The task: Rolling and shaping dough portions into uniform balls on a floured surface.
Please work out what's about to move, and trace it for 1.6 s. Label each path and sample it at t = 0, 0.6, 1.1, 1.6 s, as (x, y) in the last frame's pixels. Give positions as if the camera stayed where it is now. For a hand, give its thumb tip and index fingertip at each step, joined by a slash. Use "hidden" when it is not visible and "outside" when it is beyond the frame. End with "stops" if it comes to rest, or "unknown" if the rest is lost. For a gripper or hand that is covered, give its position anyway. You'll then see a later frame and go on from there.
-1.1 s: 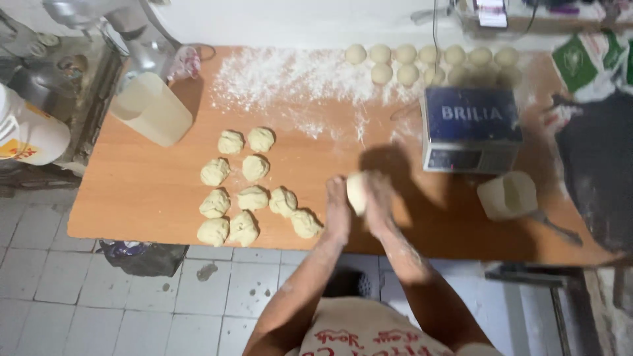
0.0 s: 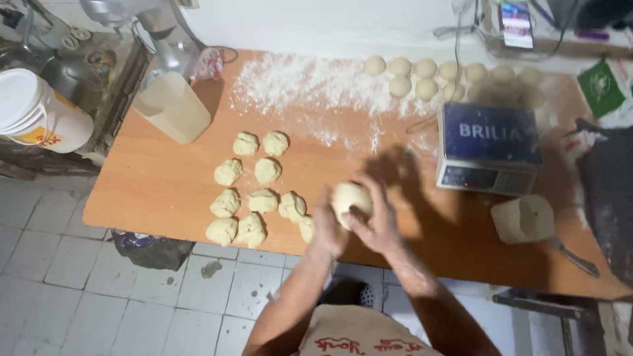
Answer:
smooth pale dough ball: (351, 202) (329, 182) (367, 192) (402, 210)
left hand: (326, 180)/(345, 175) (306, 160)/(328, 157) (309, 162)/(343, 146) (358, 176)/(389, 166)
right hand: (348, 203)/(362, 173) (312, 214)/(342, 167) (336, 208)/(369, 163) (381, 235)/(405, 189)

